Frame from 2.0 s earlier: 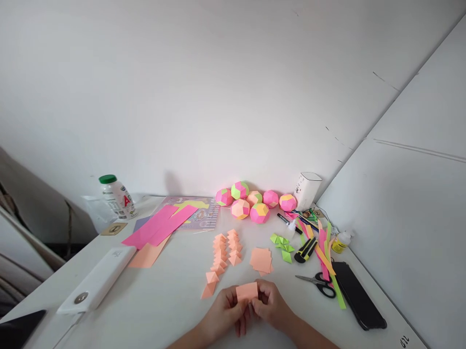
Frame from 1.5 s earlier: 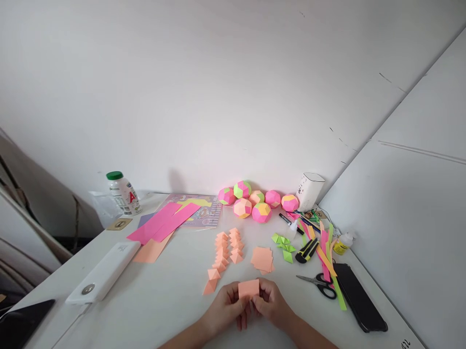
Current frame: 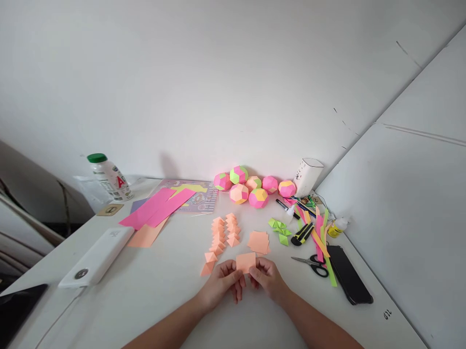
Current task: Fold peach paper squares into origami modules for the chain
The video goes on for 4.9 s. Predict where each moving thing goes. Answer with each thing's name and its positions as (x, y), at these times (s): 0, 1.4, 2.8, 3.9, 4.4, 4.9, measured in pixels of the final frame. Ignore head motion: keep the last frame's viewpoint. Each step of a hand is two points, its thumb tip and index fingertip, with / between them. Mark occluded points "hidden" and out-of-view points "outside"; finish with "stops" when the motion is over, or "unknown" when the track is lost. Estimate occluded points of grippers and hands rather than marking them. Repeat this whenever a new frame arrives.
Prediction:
peach paper square: (245, 262) (248, 275) stops
left hand: (245, 268)/(240, 277) (245, 270)/(242, 278) (246, 273)/(250, 260) (247, 274)/(253, 267) (248, 272)/(250, 273) (248, 272)/(246, 274)

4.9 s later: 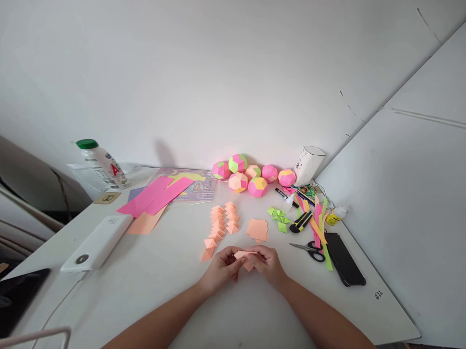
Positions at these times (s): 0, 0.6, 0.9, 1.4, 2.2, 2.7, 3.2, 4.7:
peach paper square: (247, 259) (247, 263) (247, 265) (248, 267) (249, 270) (249, 267) (248, 270) (244, 258)
left hand: (247, 257)/(245, 260) (247, 256)/(246, 255) (246, 256)/(245, 255) (246, 256)/(242, 263) (246, 257)/(240, 264) (238, 253)/(233, 261) (246, 260)/(240, 265) (239, 247)/(236, 246)
right hand: (249, 255)/(246, 254) (248, 256)/(244, 252) (248, 257)/(243, 256) (248, 257)/(244, 261) (247, 258)/(245, 263) (249, 256)/(249, 263) (247, 261)/(247, 265) (250, 251)/(247, 252)

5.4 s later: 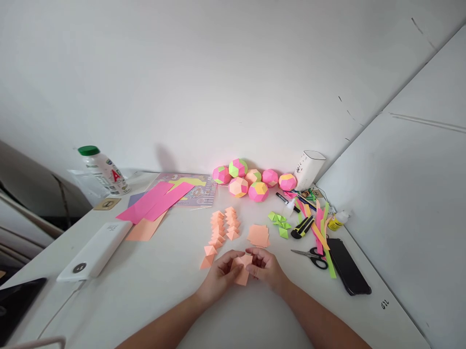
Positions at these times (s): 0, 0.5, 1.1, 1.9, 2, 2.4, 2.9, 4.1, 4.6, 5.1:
peach paper square: (243, 268) (243, 268) (243, 271) (244, 272) (244, 272) (244, 273) (244, 274) (245, 276) (245, 274) (245, 280)
left hand: (241, 263)/(244, 257) (242, 263)/(246, 256) (246, 265)/(251, 270) (246, 267)/(254, 272) (246, 267)/(254, 274) (245, 266)/(250, 280) (245, 267)/(251, 278) (244, 265)/(244, 274) (240, 263)/(238, 267) (241, 269)/(237, 275)
right hand: (246, 267)/(245, 253) (249, 262)/(253, 267) (250, 262)/(249, 260) (251, 260)/(249, 261) (251, 260)/(250, 262) (250, 260)/(251, 263) (255, 256)/(253, 265) (248, 265)/(246, 269) (249, 262)/(248, 268) (246, 267)/(248, 274)

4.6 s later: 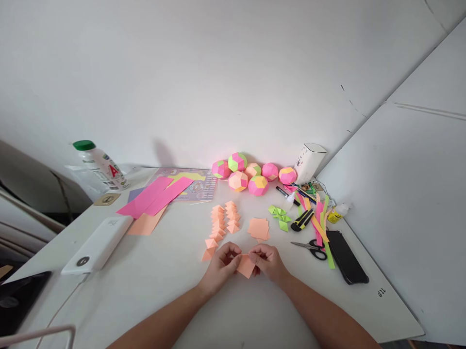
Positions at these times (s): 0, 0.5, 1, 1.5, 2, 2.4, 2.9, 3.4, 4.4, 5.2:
peach paper square: (246, 266) (246, 271) (246, 272) (242, 264) (244, 269) (245, 261) (244, 258) (246, 263) (246, 253) (245, 252)
left hand: (241, 254)/(239, 258) (242, 261)/(238, 266) (245, 263)/(239, 270) (239, 255)/(233, 263) (244, 258)/(240, 264) (239, 249)/(236, 256) (241, 251)/(240, 250) (245, 257)/(248, 249) (244, 252)/(238, 259) (242, 248)/(242, 262)
right hand: (249, 254)/(249, 260) (247, 259)/(248, 265) (247, 264)/(249, 267) (257, 251)/(258, 253) (248, 259)/(249, 264) (253, 251)/(254, 255) (251, 251)/(248, 248) (251, 253)/(248, 250) (250, 255)/(252, 255) (248, 262)/(242, 265)

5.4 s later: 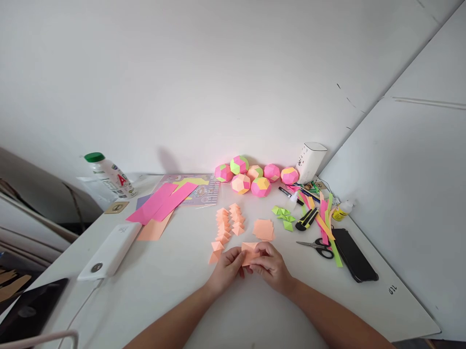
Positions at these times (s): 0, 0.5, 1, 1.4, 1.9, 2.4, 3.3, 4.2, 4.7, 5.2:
left hand: (248, 251)/(249, 264) (250, 255)/(253, 263) (252, 259)/(252, 266) (253, 258)/(252, 267) (252, 257)/(250, 266) (252, 256)/(251, 264) (250, 254)/(253, 265) (251, 256)/(253, 273) (254, 259)/(255, 275) (254, 259)/(254, 276)
right hand: (254, 263)/(249, 268) (255, 257)/(257, 262) (255, 258)/(257, 262) (256, 257)/(258, 262) (255, 256)/(258, 256) (255, 254)/(259, 262) stops

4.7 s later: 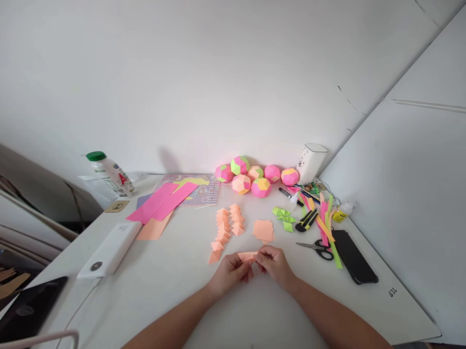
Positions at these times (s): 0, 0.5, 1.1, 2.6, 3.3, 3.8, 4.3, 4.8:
peach paper square: (248, 257) (247, 257) (247, 256) (248, 257) (253, 250) (249, 247) (252, 249) (253, 256)
left hand: (254, 259)/(255, 275) (254, 259)/(254, 276) (253, 259)/(251, 276) (254, 261)/(254, 275) (250, 255)/(242, 257) (246, 250)/(236, 255) (248, 253)/(247, 253) (251, 253)/(248, 265)
right hand: (255, 253)/(259, 263) (255, 253)/(258, 263) (253, 258)/(258, 265) (254, 261)/(257, 266) (257, 253)/(261, 259) (261, 251)/(265, 255) (259, 258)/(256, 252) (255, 254)/(260, 259)

